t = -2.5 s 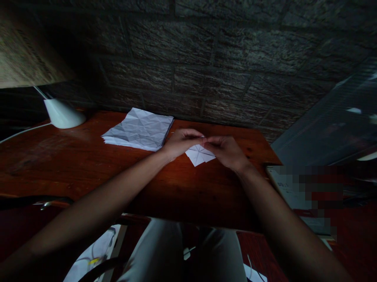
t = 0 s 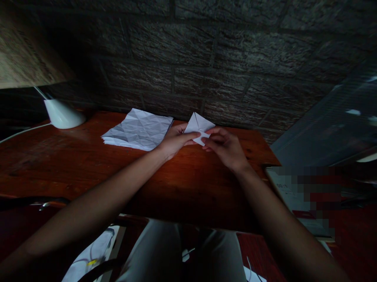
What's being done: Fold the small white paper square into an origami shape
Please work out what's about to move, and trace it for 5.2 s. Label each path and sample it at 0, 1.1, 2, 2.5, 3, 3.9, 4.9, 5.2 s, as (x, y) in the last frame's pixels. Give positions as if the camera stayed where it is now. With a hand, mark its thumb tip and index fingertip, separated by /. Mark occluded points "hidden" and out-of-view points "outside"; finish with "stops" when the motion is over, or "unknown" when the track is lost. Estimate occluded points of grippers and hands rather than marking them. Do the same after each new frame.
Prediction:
small folded white paper: (199, 128) (198, 127) (199, 127) (198, 126) (197, 126) (202, 145) (205, 131) (206, 135)
left hand: (202, 135)/(202, 128) (203, 137)/(201, 129) (202, 135)/(201, 129) (202, 133)/(201, 127) (201, 132)/(200, 127) (207, 141)/(205, 139) (201, 129)/(197, 121) (203, 132)/(199, 125)
right hand: (199, 139)/(205, 135) (201, 139)/(205, 133) (201, 138)/(207, 136) (201, 138)/(206, 135) (201, 136)/(206, 133) (206, 134)/(206, 130) (209, 131)/(214, 130) (207, 134)/(212, 124)

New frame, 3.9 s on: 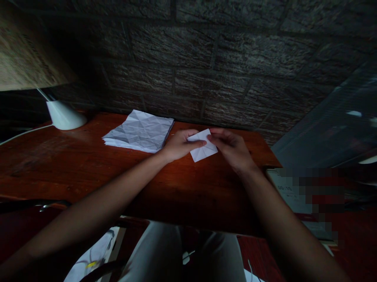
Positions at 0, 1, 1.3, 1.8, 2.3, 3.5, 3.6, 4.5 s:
small folded white paper: (203, 146) (205, 132) (207, 136) (202, 140) (202, 146) (204, 141) stops
left hand: (207, 142)/(205, 140) (202, 130)/(197, 122) (203, 133)/(199, 126) (202, 131)/(199, 125) (205, 136)/(204, 128) (205, 140)/(205, 131) (205, 140)/(205, 132) (205, 140)/(205, 135)
right hand: (206, 135)/(207, 131) (210, 132)/(214, 131) (207, 135)/(212, 125) (200, 141)/(201, 134) (206, 138)/(205, 133) (207, 135)/(209, 132) stops

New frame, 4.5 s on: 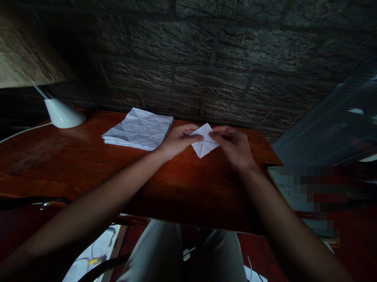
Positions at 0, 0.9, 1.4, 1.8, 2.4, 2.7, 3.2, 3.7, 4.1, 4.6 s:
right hand: (208, 133)/(210, 131) (209, 136)/(207, 131) (206, 139)/(205, 133) (207, 140)/(205, 133) (207, 142)/(207, 139) (206, 140)/(208, 138) (206, 139)/(209, 138) (207, 137)/(209, 136) (206, 140)/(205, 134) (207, 139)/(205, 133)

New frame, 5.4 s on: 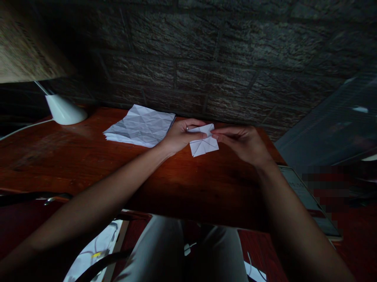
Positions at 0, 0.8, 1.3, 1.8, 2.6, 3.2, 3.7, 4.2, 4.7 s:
small folded white paper: (203, 140) (207, 142) (207, 142) (208, 141) (208, 147) (207, 147) (204, 145) (205, 145) (205, 142)
left hand: (210, 137)/(207, 126) (211, 140)/(210, 127) (210, 141)/(209, 127) (211, 139)/(209, 127) (212, 138)/(209, 133) (209, 136)/(207, 135) (208, 133)/(206, 133) (208, 132)/(208, 130) (207, 130)/(206, 129)
right hand: (211, 136)/(209, 133) (209, 132)/(212, 132) (208, 132)/(212, 131) (210, 133)/(209, 128) (208, 136)/(210, 130) (208, 135)/(211, 125) (204, 144)/(206, 129) stops

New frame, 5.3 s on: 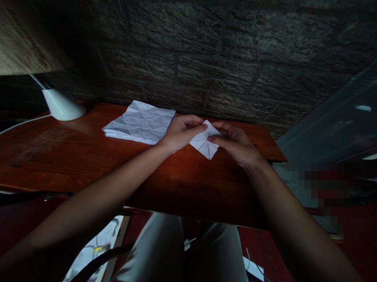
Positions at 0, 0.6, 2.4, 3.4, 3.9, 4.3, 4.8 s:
small folded white paper: (207, 140) (207, 141) (208, 144) (216, 125) (216, 126) (216, 126) (214, 129)
left hand: (208, 126)/(208, 125) (209, 127)/(207, 125) (214, 135)/(207, 135) (210, 136)/(208, 133) (212, 134)/(211, 131) (215, 135)/(213, 132) (215, 137)/(211, 136)
right hand: (205, 139)/(206, 126) (205, 139)/(204, 129) (204, 142)/(208, 126) (215, 130)/(219, 119) (213, 131)/(217, 120) stops

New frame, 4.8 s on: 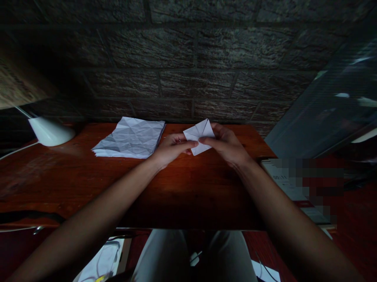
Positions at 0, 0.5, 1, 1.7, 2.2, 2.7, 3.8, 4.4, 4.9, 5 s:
small folded white paper: (199, 136) (190, 126) stops
left hand: (201, 144)/(198, 143) (195, 134)/(185, 136) (196, 135)/(193, 134) (193, 131)/(190, 133) (194, 130)/(193, 132) stops
right hand: (196, 139)/(200, 129) (194, 135)/(198, 133) (195, 138)/(198, 140) (193, 138)/(200, 133) (190, 141)/(193, 132) (190, 141)/(192, 135) (189, 140)/(192, 138) (191, 139)/(192, 136) (189, 144)/(191, 135) (189, 145)/(190, 134)

